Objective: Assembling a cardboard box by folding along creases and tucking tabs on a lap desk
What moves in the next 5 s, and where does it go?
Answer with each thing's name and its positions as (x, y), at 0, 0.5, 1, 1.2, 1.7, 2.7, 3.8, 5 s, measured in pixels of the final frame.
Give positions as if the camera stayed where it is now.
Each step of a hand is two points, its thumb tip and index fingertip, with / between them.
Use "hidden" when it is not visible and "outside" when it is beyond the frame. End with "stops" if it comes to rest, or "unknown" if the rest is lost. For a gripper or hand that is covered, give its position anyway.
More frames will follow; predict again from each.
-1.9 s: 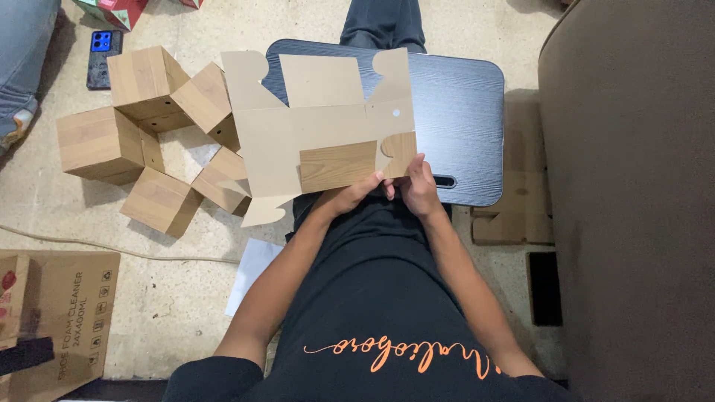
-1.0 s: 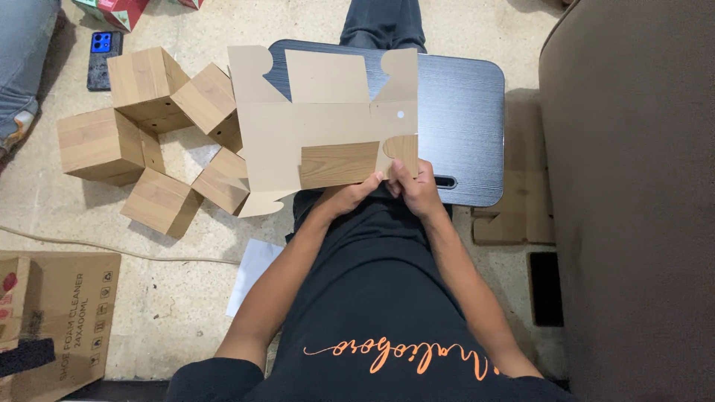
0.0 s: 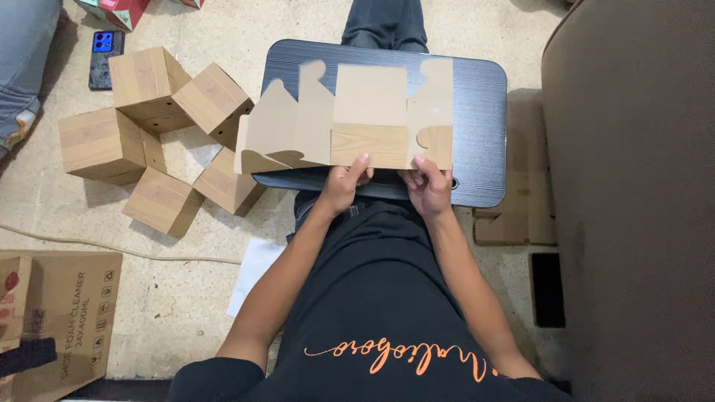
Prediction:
wood-grain foldable cardboard box: (357, 118) (355, 117) (360, 108) (382, 97) (406, 95) (394, 107) stops
left hand: (366, 155)/(372, 175) (366, 154)/(372, 176) (366, 147)/(368, 174) (367, 147)/(369, 169) (387, 153)/(386, 123) (396, 136)/(390, 146) (398, 144)/(390, 149) (401, 151)/(402, 146)
right hand: (414, 158)/(421, 149) (448, 145)/(419, 146) (423, 145)/(419, 153) (431, 145)/(425, 157) (468, 150)/(492, 135) (455, 146)/(458, 143) (449, 151)/(455, 148) (436, 153)/(446, 137)

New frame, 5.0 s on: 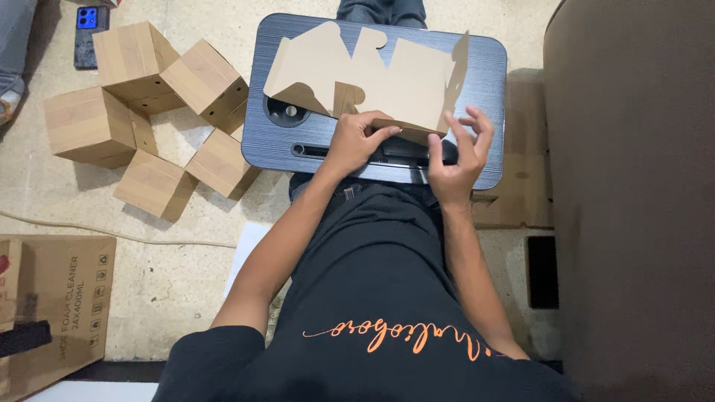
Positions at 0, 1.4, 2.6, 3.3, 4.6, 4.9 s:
left hand: (396, 129)/(397, 125) (351, 102)/(348, 80) (383, 128)/(389, 104) (378, 121)/(385, 104) (389, 131)/(399, 120) (391, 134)/(405, 127)
right hand: (431, 131)/(442, 114) (434, 131)/(437, 125) (416, 146)/(419, 144) (417, 144)/(417, 141) (422, 148)/(423, 149) (422, 148)/(423, 148)

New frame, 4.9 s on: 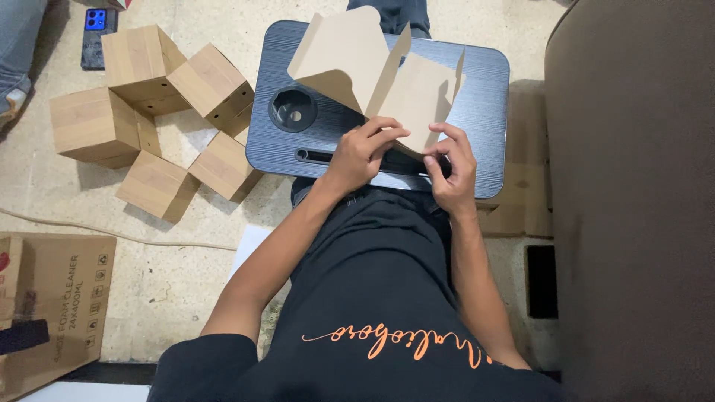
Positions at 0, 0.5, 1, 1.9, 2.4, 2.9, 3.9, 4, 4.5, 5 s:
wood-grain foldable cardboard box: (395, 92) (396, 91) (398, 94) (411, 107) (395, 108) (389, 115) (391, 119) (395, 122) (406, 129) (408, 132)
left hand: (395, 139)/(409, 133) (398, 150)/(414, 137) (406, 154)/(411, 139) (393, 116)/(393, 114) (431, 163)/(413, 140) (412, 201)/(400, 134) (382, 144)/(383, 150) (380, 144)/(382, 148) (399, 162)/(394, 155) (401, 171)/(397, 161)
right hand: (426, 154)/(427, 154) (426, 152)/(428, 152) (445, 142)/(441, 128) (459, 136)/(467, 122) (441, 138)/(470, 108) (443, 140)/(445, 123) (438, 155)/(436, 136) (431, 161)/(427, 142) (421, 159)/(421, 145) (419, 152)/(424, 138)

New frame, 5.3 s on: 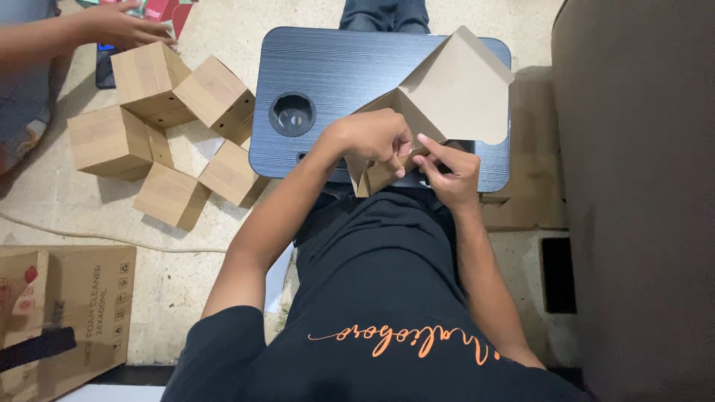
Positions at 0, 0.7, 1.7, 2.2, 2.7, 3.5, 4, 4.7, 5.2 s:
wood-grain foldable cardboard box: (404, 132) (405, 132) (405, 141) (415, 133) (410, 143) (412, 148) (406, 151) (412, 153) (401, 125)
left hand: (401, 177)/(397, 164) (402, 177)/(397, 163) (399, 185)/(397, 171) (396, 148)/(400, 103) (349, 146)/(351, 127) (380, 162)/(373, 147) (375, 175)/(365, 163) (395, 194)/(394, 178) (410, 190)/(417, 162)
right hand: (416, 156)/(418, 140) (414, 160)/(414, 143) (407, 166)/(408, 158) (424, 154)/(431, 159) (436, 150)/(442, 162) (424, 176)/(430, 179) (423, 189)/(425, 191) (421, 188)/(425, 191) (430, 155)/(429, 149)

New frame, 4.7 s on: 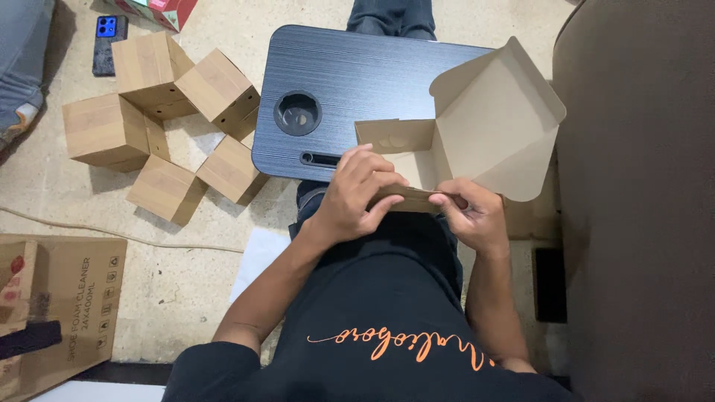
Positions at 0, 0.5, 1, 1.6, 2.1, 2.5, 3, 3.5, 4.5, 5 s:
wood-grain foldable cardboard box: (419, 156) (410, 129) (405, 121) (406, 122) (407, 117) (406, 121) (405, 132) (401, 135) stops
left hand: (404, 197)/(404, 181) (418, 194)/(428, 166) (447, 206)/(457, 161) (345, 13)/outside (374, 67)/outside (379, 105)/(380, 54) (373, 118)/(384, 77) (377, 122)/(383, 81) (375, 125)/(382, 87) (375, 127)/(382, 89)
right hand: (428, 192)/(432, 195) (439, 159)/(438, 154) (451, 136)/(458, 110) (497, 61)/(483, 53) (466, 84)/(464, 72) (451, 99)/(461, 73) (446, 113)/(455, 91) (446, 118)/(454, 96) (445, 125)/(451, 102) (445, 129)/(452, 105)

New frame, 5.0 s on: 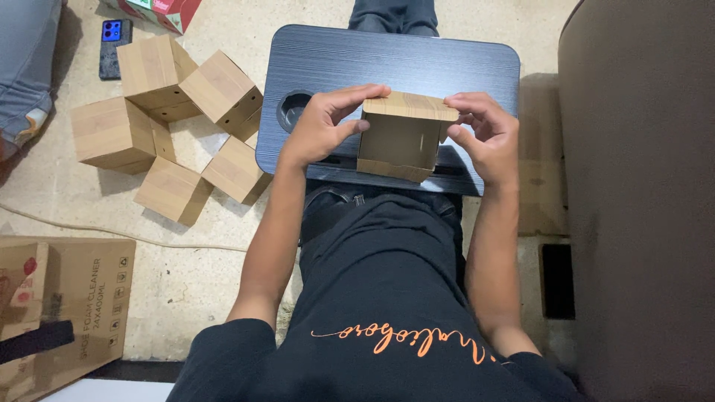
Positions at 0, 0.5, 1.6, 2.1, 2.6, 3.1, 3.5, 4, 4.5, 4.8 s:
wood-grain foldable cardboard box: (401, 134) (401, 135) (401, 137) (400, 137) (402, 127) (402, 119) (404, 122) (399, 122) stops
left hand: (375, 126)/(382, 87) (374, 130)/(382, 93) (374, 154)/(378, 122) (379, 150)/(377, 133) (382, 148)/(381, 140) (388, 140)/(384, 119) (390, 138)/(390, 144) (370, 135)/(384, 141) (366, 137)/(382, 143) (365, 141)/(382, 144)
right hand: (446, 126)/(453, 102) (442, 132)/(450, 108) (430, 157)/(444, 128) (434, 157)/(445, 140) (430, 152)/(438, 144) (424, 141)/(433, 129) (399, 138)/(406, 143) (409, 137)/(410, 148) (425, 139)/(423, 146) (428, 144)/(424, 147)

